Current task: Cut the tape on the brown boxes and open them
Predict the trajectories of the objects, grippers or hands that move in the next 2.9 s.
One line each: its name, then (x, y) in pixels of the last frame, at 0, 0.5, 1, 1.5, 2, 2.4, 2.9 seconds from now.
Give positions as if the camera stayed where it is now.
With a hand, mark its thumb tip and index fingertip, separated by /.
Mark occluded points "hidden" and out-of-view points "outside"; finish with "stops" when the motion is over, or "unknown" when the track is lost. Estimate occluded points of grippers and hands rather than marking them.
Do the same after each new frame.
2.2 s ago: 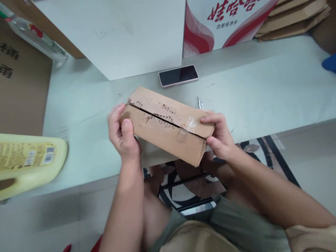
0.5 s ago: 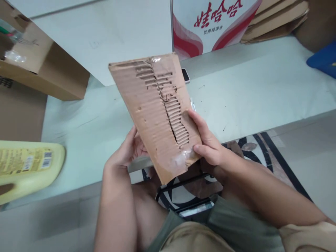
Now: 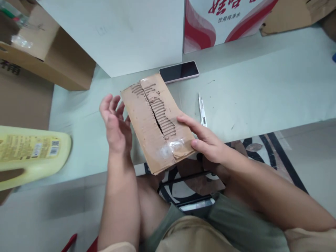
brown cardboard box with torn corrugated patch: (158, 122) (154, 123) (150, 123) (153, 121) (161, 113) stops
white utility knife: (202, 111) (202, 111) (196, 113) (201, 111) (211, 98) (249, 119) (224, 167)
right hand: (190, 143)/(171, 120) (193, 130)/(180, 114) (198, 123)/(193, 116) (204, 119)/(195, 105) (202, 110)/(199, 95) (248, 110)/(236, 109) (209, 159)/(195, 151)

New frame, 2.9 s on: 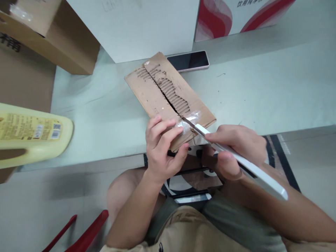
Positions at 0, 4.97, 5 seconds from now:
brown cardboard box with torn corrugated patch: (169, 99) (135, 79) (136, 80)
left hand: (187, 144)/(182, 131) (95, 108)/(102, 109) (97, 110)/(102, 109)
right hand: (219, 151)/(202, 143) (211, 112)/(205, 111) (208, 116)/(203, 117)

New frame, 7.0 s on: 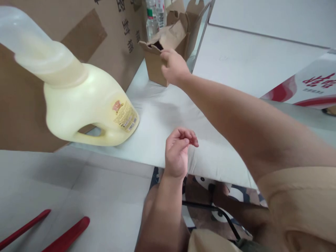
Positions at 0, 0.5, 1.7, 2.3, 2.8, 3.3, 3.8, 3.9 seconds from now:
brown cardboard box with taped seam: (163, 52) (224, 141) (264, 156) (291, 158) (286, 157) (273, 157) (270, 157) (269, 157)
left hand: (188, 141)/(186, 142) (180, 135)/(168, 120) (236, 133)/(231, 116) (252, 128)/(218, 121) (251, 136)/(220, 130) (250, 137)/(242, 118) (249, 135)/(239, 123) (248, 135)/(237, 122)
right hand: (165, 68)/(157, 62) (302, 169)/(283, 166) unknown

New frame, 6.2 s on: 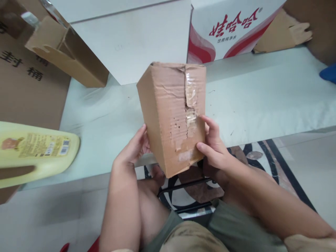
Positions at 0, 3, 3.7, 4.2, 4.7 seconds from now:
brown cardboard box with taped seam: (173, 115) (167, 127) (159, 122) (164, 118) (166, 116)
white utility knife: hidden (206, 179) (213, 119) (200, 111) (200, 111)
left hand: (148, 123)/(160, 132) (144, 124)/(142, 114) (134, 120)/(129, 112) (137, 121)/(139, 120) (112, 123)/(121, 120)
right hand: (196, 144)/(194, 118) (213, 188)/(200, 188) (210, 140)/(205, 132) (194, 135)/(188, 127) (186, 148)/(188, 132)

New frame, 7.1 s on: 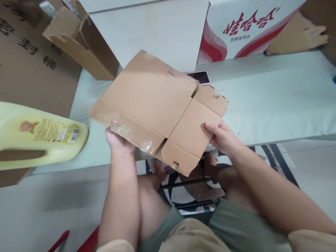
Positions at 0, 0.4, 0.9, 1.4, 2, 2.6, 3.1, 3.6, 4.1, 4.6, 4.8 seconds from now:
brown cardboard box with taped seam: (158, 111) (160, 102) (302, 70) (294, 38) stops
brown cardboard box with shiny tape patches: (83, 43) (83, 43) (83, 43) (83, 43) (83, 43) (81, 70) (166, 116) (176, 124) (181, 123) (181, 123) (184, 123)
left hand: (103, 114)/(117, 107) (117, 114)/(118, 112) (103, 110)/(120, 114) (114, 106)/(130, 116) (95, 116)/(113, 125) (72, 124)/(83, 131) (75, 126)/(88, 121) (100, 121)/(142, 104) (146, 112)/(142, 99) (142, 115)/(142, 103) (146, 113)/(151, 106)
right hand: (202, 123)/(203, 129) (194, 130)/(193, 133) (312, 130)/(323, 148) outside (212, 93)/(212, 95) (91, 90)/(76, 76) (167, 121)/(172, 102) (210, 119)/(214, 106) (218, 125)/(212, 121) (217, 125)/(212, 121) (215, 125)/(213, 121)

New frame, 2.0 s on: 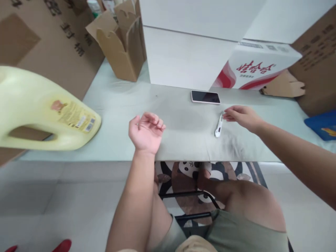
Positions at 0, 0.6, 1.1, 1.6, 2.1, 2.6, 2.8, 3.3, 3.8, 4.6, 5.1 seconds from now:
brown cardboard box with shiny tape patches: (120, 46) (109, 66) (185, 123) (194, 131) (198, 131) (198, 131) (200, 131) (201, 131) (185, 103) (199, 118) (185, 124)
left hand: (134, 109)/(149, 121) (105, 112)/(118, 120) (108, 114)/(119, 112) (152, 114)/(177, 108) (179, 115)/(175, 104) (177, 117)/(175, 107) (180, 116)/(183, 111) (177, 116)/(182, 115) (151, 111)/(153, 111) (177, 122)/(175, 122) unknown
right hand: (224, 112)/(224, 113) (121, 85)/(112, 70) (205, 126)/(212, 111) (231, 131)/(234, 122) (239, 137)/(232, 133) (240, 137)/(232, 133) (238, 137)/(232, 133) (249, 140)/(238, 124) (227, 142)/(211, 128) (222, 149)/(218, 133) (210, 152)/(210, 139)

